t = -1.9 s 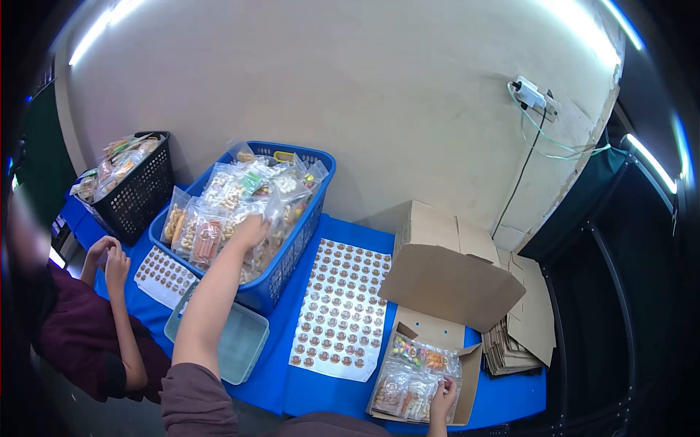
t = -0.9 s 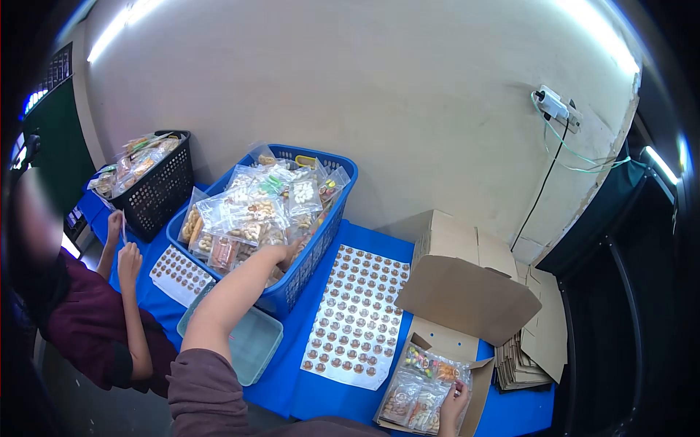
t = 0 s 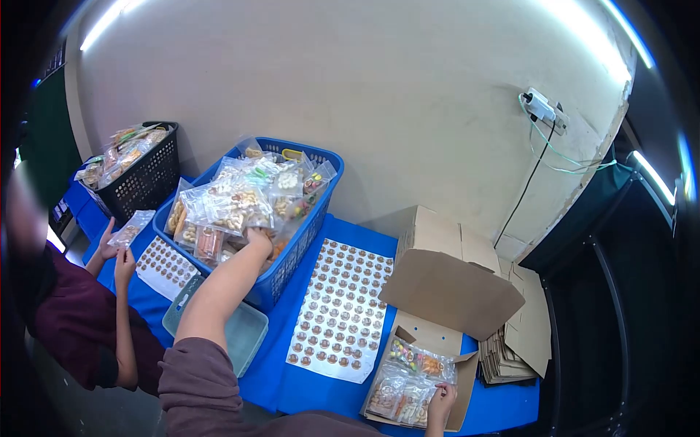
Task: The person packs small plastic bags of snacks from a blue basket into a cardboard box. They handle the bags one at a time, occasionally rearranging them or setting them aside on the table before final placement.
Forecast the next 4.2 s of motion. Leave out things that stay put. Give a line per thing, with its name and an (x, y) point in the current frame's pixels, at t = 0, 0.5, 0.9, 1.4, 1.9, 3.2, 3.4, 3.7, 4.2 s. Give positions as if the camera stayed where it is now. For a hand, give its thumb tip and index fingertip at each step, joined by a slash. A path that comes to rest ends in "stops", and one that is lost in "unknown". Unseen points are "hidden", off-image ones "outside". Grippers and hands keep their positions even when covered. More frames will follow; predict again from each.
clear bag of orange ball snacks: hidden hidden hidden hidden (252, 245) (217, 181) (209, 190) (326, 281) (423, 378)
left hand: (264, 248)/(265, 233) (274, 247)/(272, 236) (277, 251)/(273, 244) (275, 252)/(271, 250) (270, 216)/(272, 220) (211, 185)/(209, 172) (203, 187)/(201, 176) (304, 293)/(300, 279) (392, 399)/(399, 399)
right hand: (441, 389)/(438, 386) (445, 393)/(441, 394) (455, 382)/(452, 382) (456, 380)/(453, 377) (471, 380)/(472, 376) (475, 391)/(474, 387) (477, 395)/(477, 390) (455, 382)/(452, 378) (436, 386)/(421, 389)

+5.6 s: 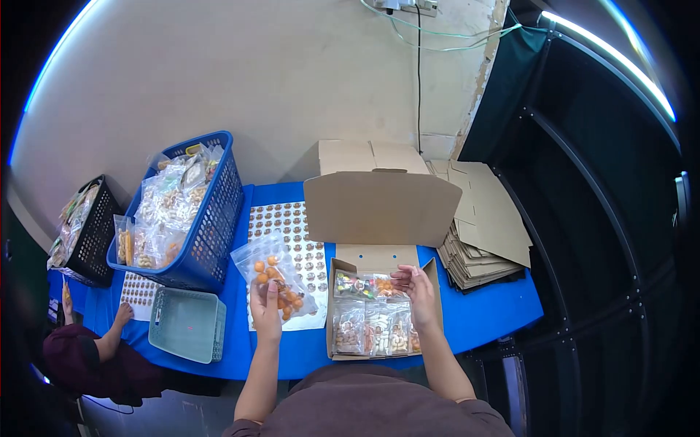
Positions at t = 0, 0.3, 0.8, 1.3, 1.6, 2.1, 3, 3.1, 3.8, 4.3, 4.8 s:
clear bag of orange ball snacks: (273, 280) (337, 306) (342, 318) (360, 307) (342, 313) (340, 334) (385, 299) (400, 285) (355, 330) (350, 321) (351, 318)
left hand: (273, 284)/(272, 275) (334, 317)/(333, 309) (341, 325)/(337, 310) (320, 317)/(314, 292) (354, 337)/(336, 295) (323, 312)/(336, 307) (275, 300)/(290, 300) (297, 303)/(309, 296) (345, 318)/(353, 313) (355, 324)/(346, 296) (361, 331)/(352, 311)
right hand: (416, 270)/(400, 268) (338, 318)/(335, 300) (351, 317)/(344, 316) (377, 302)/(365, 295) (349, 320)/(344, 298) (354, 299)/(356, 285) (420, 281)/(407, 270) (422, 282)/(412, 268) (359, 311)/(352, 306) (358, 312)/(348, 298) (352, 314)/(355, 287)

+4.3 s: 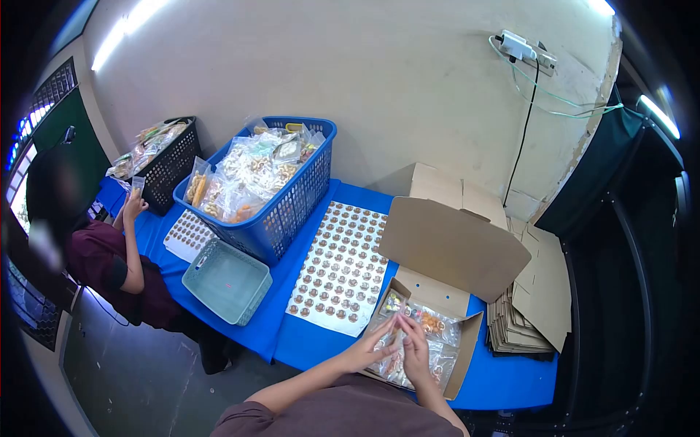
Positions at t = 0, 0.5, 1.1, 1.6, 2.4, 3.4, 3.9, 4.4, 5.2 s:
clear bag of orange ball snacks: (392, 341) (393, 339) (397, 333) (393, 337) (387, 341) (369, 344) (386, 335) (390, 350) (391, 352)
left hand: (395, 346)/(398, 317) (397, 354)/(396, 333) (367, 321)/(373, 309) (391, 352)/(391, 338) (380, 346)/(386, 332) (363, 327)/(369, 325) (382, 348)/(384, 323) (373, 334)/(384, 330) (388, 361)/(392, 338)
right hand: (403, 336)/(400, 320) (395, 335)/(407, 312) (424, 324)/(415, 317) (396, 333)/(411, 315) (419, 331)/(402, 323) (387, 340)/(381, 340) (379, 346)/(383, 327) (399, 339)/(395, 330) (399, 338)/(410, 321)

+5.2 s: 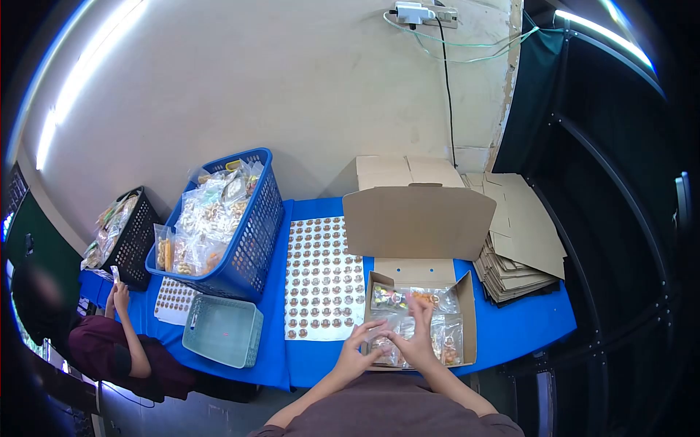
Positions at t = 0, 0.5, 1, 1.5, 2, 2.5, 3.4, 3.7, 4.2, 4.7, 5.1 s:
clear bag of orange ball snacks: (387, 341) (380, 339) (382, 330) (386, 335) (428, 329) (415, 343) (413, 340) (408, 342) (402, 346) (406, 346) (408, 346)
left hand: (388, 350)/(384, 327) (372, 339)/(381, 330) (378, 340)/(382, 328) (382, 341)/(381, 329) (374, 339)/(376, 330) (389, 361)/(388, 343) (389, 360)/(380, 338) (390, 357)/(376, 338) (391, 358)/(393, 341) (386, 361)/(393, 342) (386, 354)/(391, 338)
right hand: (388, 325)/(393, 306) (396, 323)/(388, 324) (388, 330)/(391, 306) (395, 325)/(390, 323) (447, 303)/(438, 303) (423, 316)/(421, 319) (414, 311)/(412, 312) (419, 313)/(419, 311) (404, 341)/(412, 322) (403, 346)/(410, 329) (408, 342)/(419, 325)

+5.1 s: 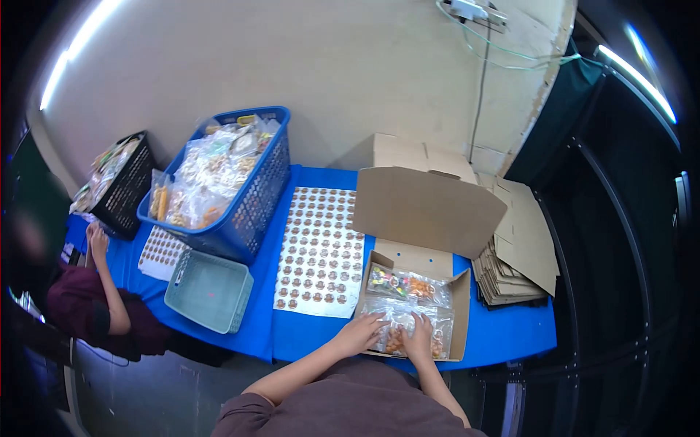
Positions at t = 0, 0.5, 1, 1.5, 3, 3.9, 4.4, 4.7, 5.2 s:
clear bag of reddish wafer rolls: hidden hidden hidden (187, 212) (300, 322) (388, 327) (418, 329) (419, 336) (397, 338)
left hand: (380, 338)/(387, 322) (200, 212)/(200, 203) (205, 211)/(195, 195) (208, 231)/(213, 211) (275, 346)/(294, 311) (378, 316)/(379, 304) (422, 333)/(412, 313) (423, 357)/(412, 322) (384, 322)/(387, 321)
right hand: (401, 329)/(414, 314) (402, 321)/(412, 307) (393, 328)/(404, 316) (390, 318)/(395, 307) (317, 323)/(326, 306) (399, 319)/(390, 313) (430, 315)/(419, 309) (430, 315)/(425, 314) (415, 329)/(402, 324)

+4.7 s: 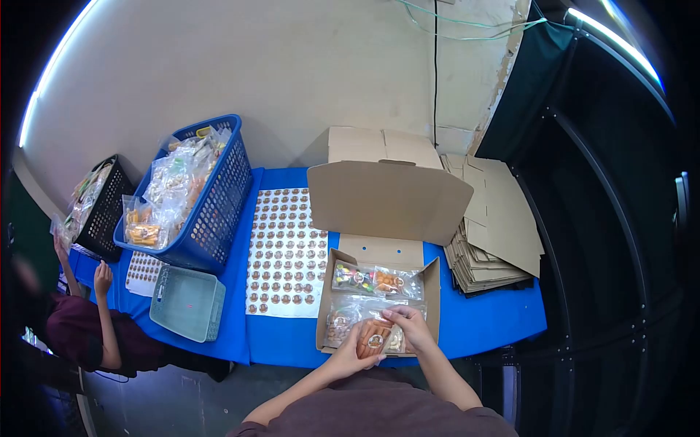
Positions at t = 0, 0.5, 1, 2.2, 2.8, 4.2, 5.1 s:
clear bag of reddish wafer rolls: (374, 336) (349, 340) (324, 322) (337, 312) (382, 298) (371, 290) (371, 290)
left hand: (381, 357)/(370, 322) (336, 324)/(340, 323) (333, 334)/(327, 304) (359, 339)/(328, 288) (302, 295)/(320, 298) (177, 243)/(156, 228) (163, 217)/(164, 214)
right hand: (387, 313)/(382, 313) (368, 330)/(357, 325) (323, 324)/(327, 295) (341, 302)/(342, 277) (406, 274)/(400, 273) (436, 294)/(437, 285) (428, 293)/(428, 282)

